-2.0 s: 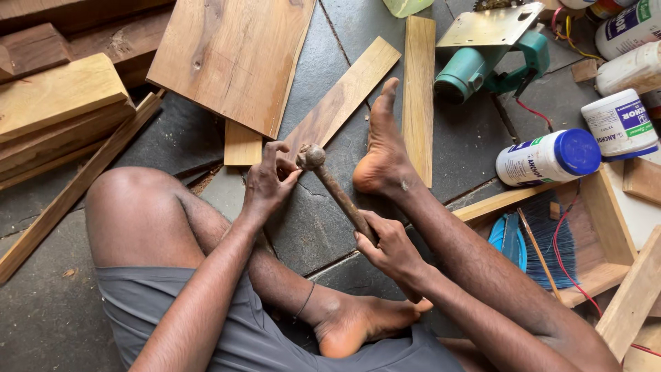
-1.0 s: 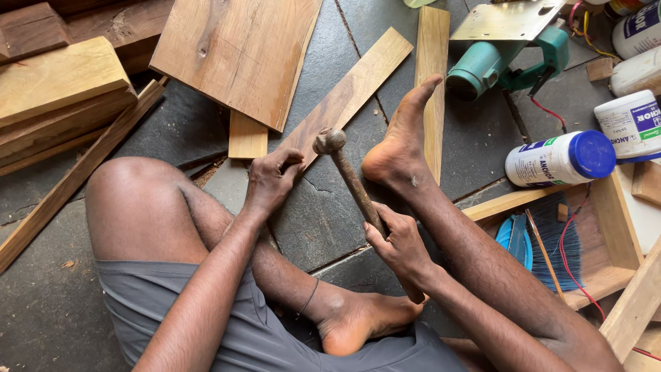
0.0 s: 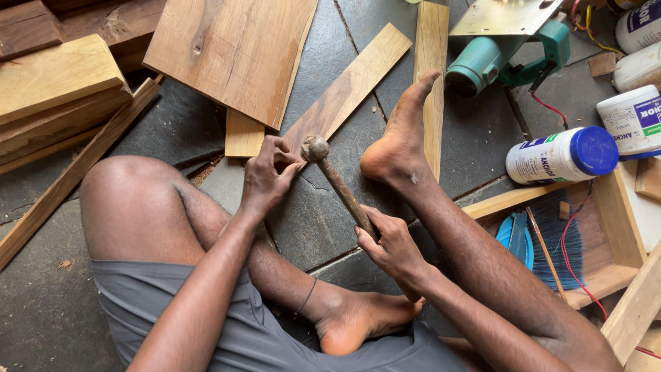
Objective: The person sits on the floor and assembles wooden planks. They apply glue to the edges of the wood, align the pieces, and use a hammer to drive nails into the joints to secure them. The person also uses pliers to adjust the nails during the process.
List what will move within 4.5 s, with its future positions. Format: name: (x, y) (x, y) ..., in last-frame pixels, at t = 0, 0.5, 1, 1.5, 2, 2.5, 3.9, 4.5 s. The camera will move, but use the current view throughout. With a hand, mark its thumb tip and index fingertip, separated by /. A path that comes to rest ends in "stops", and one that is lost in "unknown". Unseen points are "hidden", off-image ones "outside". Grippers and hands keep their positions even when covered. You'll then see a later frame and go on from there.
left hand: (296, 159)/(285, 146) (295, 155)/(291, 143) (292, 159)/(290, 155) (296, 155)/(296, 152) (296, 155)/(298, 151) (300, 154)/(299, 151) (297, 154)/(284, 144) (301, 165)/(281, 138)

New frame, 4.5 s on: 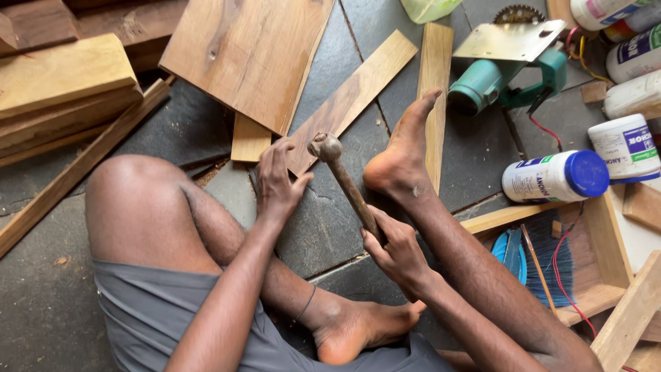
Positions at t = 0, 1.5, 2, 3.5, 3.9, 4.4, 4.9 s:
right hand: (366, 232)/(362, 205) (352, 226)/(354, 211) (351, 227)/(353, 213) (351, 217)/(353, 204) (355, 217)/(357, 205) (353, 218)/(355, 202) (355, 228)/(355, 212)

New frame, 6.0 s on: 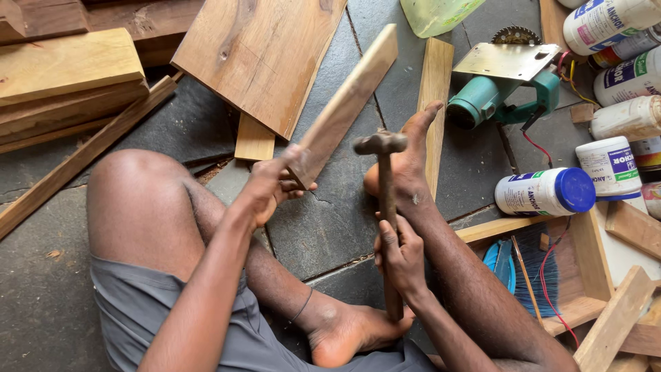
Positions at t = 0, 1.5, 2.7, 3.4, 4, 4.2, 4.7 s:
ball-peen hammer with wooden handle: (387, 207) (359, 219) (366, 212) (351, 220) (384, 212) stops
flat two-tone wooden plank: (343, 107) (357, 120) (357, 120) (357, 118) (346, 108) (342, 106) (341, 99)
left hand: (296, 153)/(306, 165) (310, 187)/(292, 146) (311, 188)/(293, 147) (311, 185)/(293, 145) (289, 154)/(300, 157) (277, 150)/(297, 159) (302, 160)/(295, 155)
right hand: (383, 225)/(376, 218) (363, 237)/(364, 222) (369, 226)/(371, 211) (354, 236)/(357, 221) (381, 230)/(376, 225) (379, 228)/(375, 227) (376, 228)/(374, 224)

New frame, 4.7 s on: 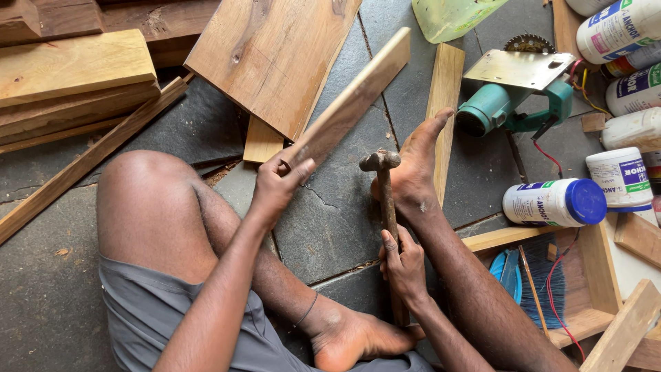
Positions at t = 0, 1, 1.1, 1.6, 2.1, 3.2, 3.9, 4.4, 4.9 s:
ball-peen hammer with wooden handle: (389, 217) (366, 260) stops
flat two-tone wooden plank: (349, 103) (365, 141) (362, 137) (530, 147) (423, 155) (375, 141) (362, 142) (365, 144) (360, 128)
long thin wooden strip: (91, 159) (91, 159) (91, 159) (168, 179) (255, 227) (234, 211) (252, 226) (253, 224) (261, 218)
left hand: (310, 164)/(302, 159) (301, 180)/(315, 171) (291, 170)/(301, 156) (181, 164)/(183, 159) (275, 224)/(262, 198) (290, 200)/(288, 193) (278, 211)/(281, 208) (289, 216)/(285, 200) (298, 179)/(280, 168)
right hand: (383, 233)/(381, 229) (338, 185)/(317, 122) (338, 174)/(310, 128) (414, 147)/(443, 113) (375, 178)/(398, 136) (331, 179)/(313, 133) (329, 203)/(306, 148) (326, 201)/(302, 151) (335, 182)/(313, 132)

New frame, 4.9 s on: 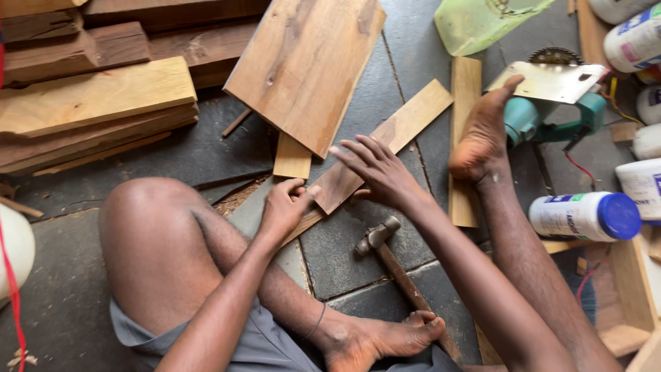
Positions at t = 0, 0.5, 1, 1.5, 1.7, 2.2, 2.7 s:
ball-peen hammer with wooden handle: (403, 279) (405, 267) (385, 244) (390, 235) (388, 233) (387, 227) (377, 234)
right hand: (358, 199)/(338, 152) (396, 272)/(396, 249) (369, 240)/(374, 216) (376, 230)/(380, 210) (369, 229)/(372, 206) (371, 220)/(374, 203) (364, 227)/(367, 210)

